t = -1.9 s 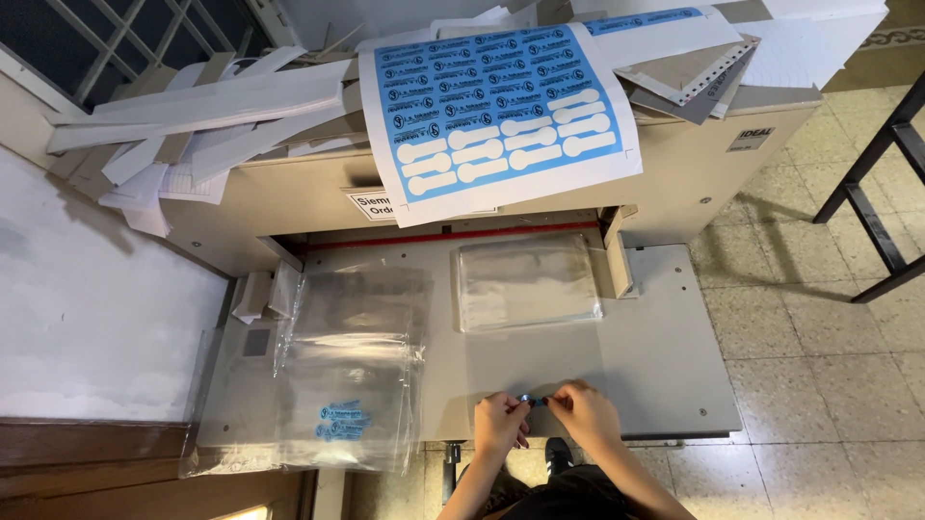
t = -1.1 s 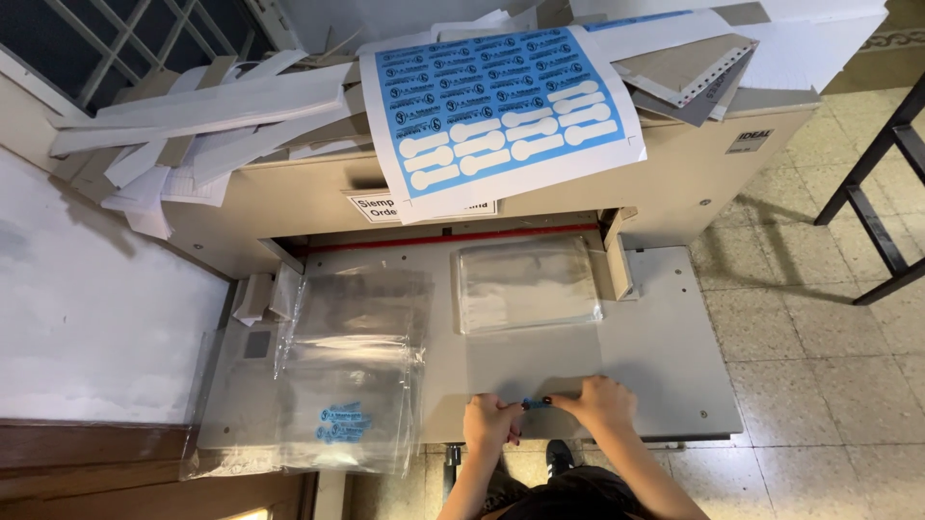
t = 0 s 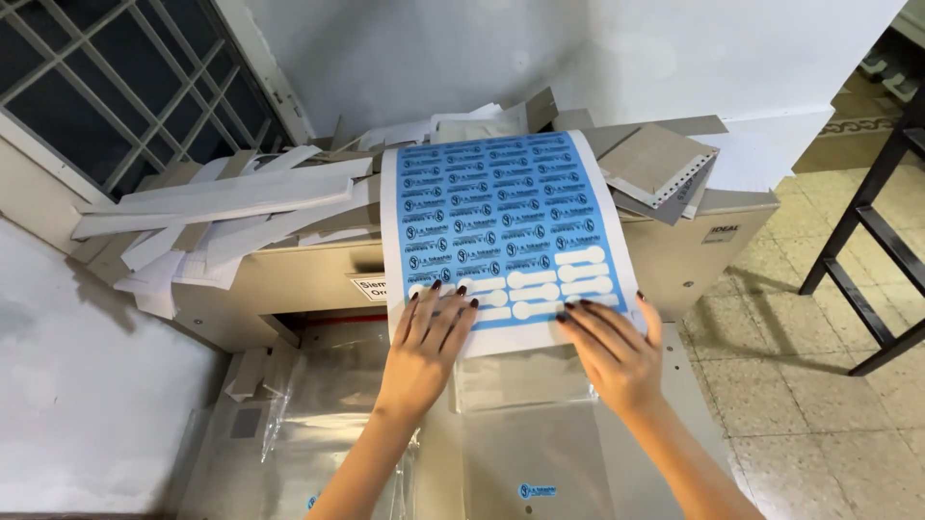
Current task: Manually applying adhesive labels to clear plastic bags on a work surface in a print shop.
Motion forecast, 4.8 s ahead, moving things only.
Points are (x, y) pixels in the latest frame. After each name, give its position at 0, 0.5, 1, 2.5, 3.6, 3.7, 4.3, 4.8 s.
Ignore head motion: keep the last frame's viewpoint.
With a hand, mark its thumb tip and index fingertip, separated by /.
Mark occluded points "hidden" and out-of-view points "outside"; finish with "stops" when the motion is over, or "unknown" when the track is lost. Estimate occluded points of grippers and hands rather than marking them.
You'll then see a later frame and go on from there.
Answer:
clear plastic bag: (532, 462) (532, 462) (535, 464) (524, 449) (352, 477) (343, 472) (336, 451) (336, 451)
small blue label: (538, 491) (538, 491) (547, 486) (539, 496) (321, 506) (324, 503) hidden hidden
left hand: (459, 320)/(476, 303) (519, 474)/(535, 453) outside/(537, 474) (455, 498)/(476, 497) (301, 490)/(301, 472) (298, 496)/(295, 484) (469, 396)/(457, 384) (467, 345)/(468, 339)
right hand: (573, 325)/(555, 321) (613, 433)/(630, 411) (599, 452)/(603, 432) (580, 375)/(579, 387) (568, 401)/(553, 386) (566, 399)/(558, 388) (571, 376)/(589, 353) (564, 361)/(573, 345)

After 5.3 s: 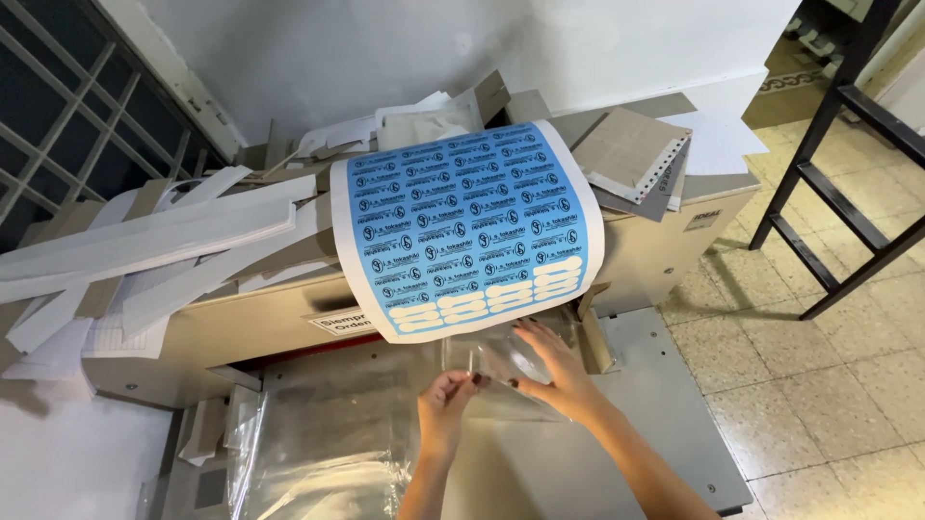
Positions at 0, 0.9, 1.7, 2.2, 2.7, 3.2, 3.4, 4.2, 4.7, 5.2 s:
clear plastic bag: (506, 373) (502, 389) (547, 469) (543, 476) (554, 476) (555, 479) (554, 471) (541, 485) stops
left hand: (474, 380)/(474, 379) (475, 396)/(480, 393) (500, 399)/(491, 377) (540, 468)/(524, 426) (536, 396)/(523, 360) (568, 472)/(554, 428) (564, 512)/(544, 469) (532, 420)/(504, 394) outside/(543, 518) outside
right hand: (517, 380)/(514, 332) (516, 408)/(521, 416) outside outside/(585, 480) outside/(583, 503) outside outside outside outside outside

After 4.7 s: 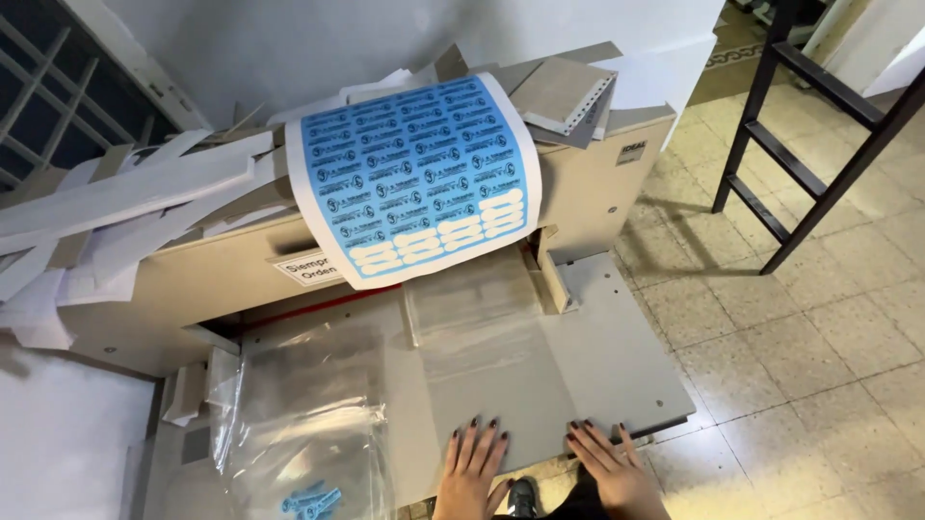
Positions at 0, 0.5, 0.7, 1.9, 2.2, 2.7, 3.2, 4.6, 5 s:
left hand: (506, 475)/(504, 432) (465, 475)/(475, 447) (464, 482)/(460, 447) (493, 398)/(482, 364) (508, 447)/(494, 407) (517, 465)/(509, 415) (505, 471)/(511, 431) (338, 270)/(335, 269) (332, 270)/(329, 265)
right hand: (599, 466)/(569, 438) (606, 475)/(574, 440) (604, 467)/(571, 439) (587, 461)/(572, 436) (598, 457)/(574, 437) (599, 472)/(573, 432) (605, 469)/(574, 435) (387, 283)/(374, 276) (328, 259)/(320, 262)

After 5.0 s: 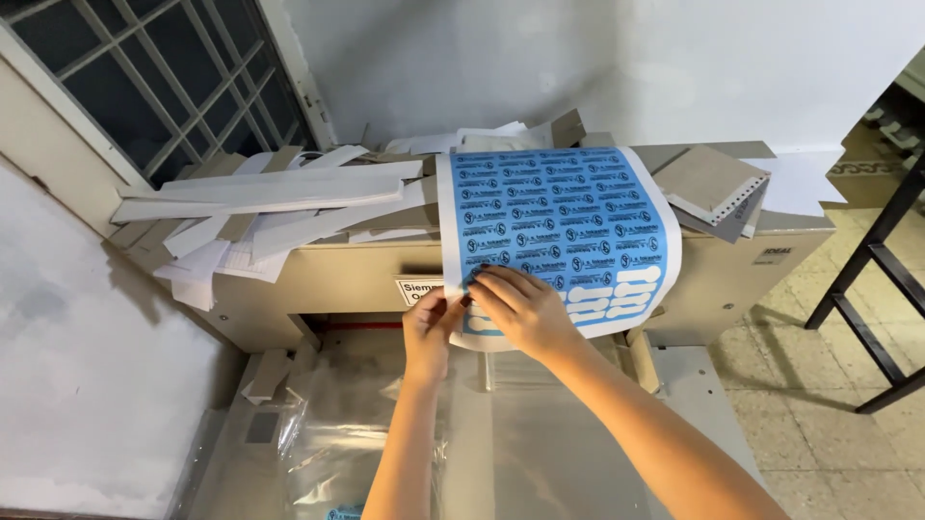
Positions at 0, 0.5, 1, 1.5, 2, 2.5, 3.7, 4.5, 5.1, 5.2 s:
clear plastic bag: (567, 455) (567, 455) (567, 455) (567, 455) (567, 455) (567, 455) (567, 455) (567, 455) (574, 471) (571, 474)
small blue label: (484, 272) (589, 309) (578, 479) (569, 494) (564, 494) (564, 502) (565, 501) (568, 503) (576, 510) (577, 510)
left hand: (469, 296)/(467, 290) (486, 343)/(475, 334) (576, 489)/(575, 504) (567, 506)/(574, 519) (569, 508)/outside (566, 512)/outside (562, 508)/outside (557, 511)/outside outside outside
right hand: (478, 286)/(470, 287) (603, 326)/(595, 320) (619, 472)/(600, 476) (595, 504)/(596, 510) (589, 511)/(591, 513) (590, 514)/outside (591, 514)/outside (603, 510)/outside (669, 512)/outside (681, 511)/outside

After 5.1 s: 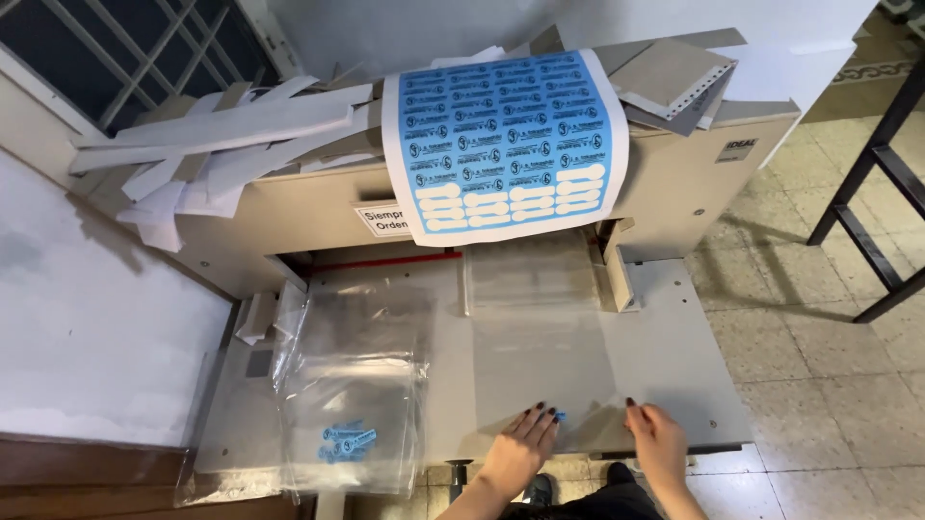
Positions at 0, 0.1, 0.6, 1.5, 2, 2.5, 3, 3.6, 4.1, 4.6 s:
clear plastic bag: (546, 380) (544, 382) (528, 384) (430, 400) (385, 415) (357, 425) (353, 427) (348, 420) (348, 394) (348, 394)
clear plastic bag: hidden hidden (531, 279) (529, 289) (526, 286) (524, 287) (535, 332) (535, 382) (546, 375) (549, 370)
small blue label: (554, 416) (555, 416) (557, 417) (349, 440) (350, 444) (350, 446) (351, 450) (343, 440) (358, 439) (358, 439)
left hand: (539, 447)/(556, 422) (541, 443)/(555, 421) (547, 427)/(545, 437) (355, 425)/(358, 387) unknown
right hand: (629, 406)/(626, 425) (640, 403)/(638, 416) (571, 300)/(587, 281) (588, 302)/(589, 283) (571, 304)/(586, 290) (568, 309)/(566, 303) (593, 360)/(588, 348) (608, 425)/(600, 418) (626, 433)/(613, 420) (640, 448)/(614, 426)

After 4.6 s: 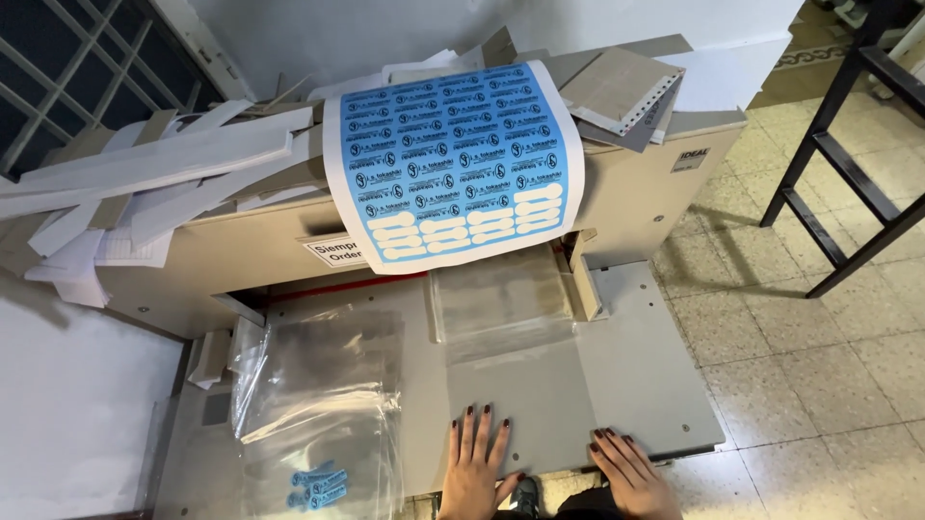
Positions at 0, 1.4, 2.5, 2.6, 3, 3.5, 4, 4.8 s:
blue label sheet: (454, 162) (454, 162) (474, 168) (474, 170) (482, 170) (485, 169) (489, 171) (492, 162)
small blue label: (438, 207) (438, 207) (438, 207) (438, 207) (438, 207) (445, 197) (459, 194) (510, 435)
left hand: (521, 474)/(507, 422) (536, 374)/(513, 338) (413, 256)/(374, 253) (417, 253)/(394, 251) (433, 247)/(428, 226) (444, 250)/(435, 225) (437, 255)/(430, 233) (499, 425)/(497, 416)
right hand: (617, 467)/(590, 447) (590, 484)/(593, 456) (497, 272)/(479, 263) (472, 254)/(457, 234) (451, 223)/(444, 198) (467, 212)/(456, 209) (489, 191)/(483, 191) (540, 414)/(526, 411)

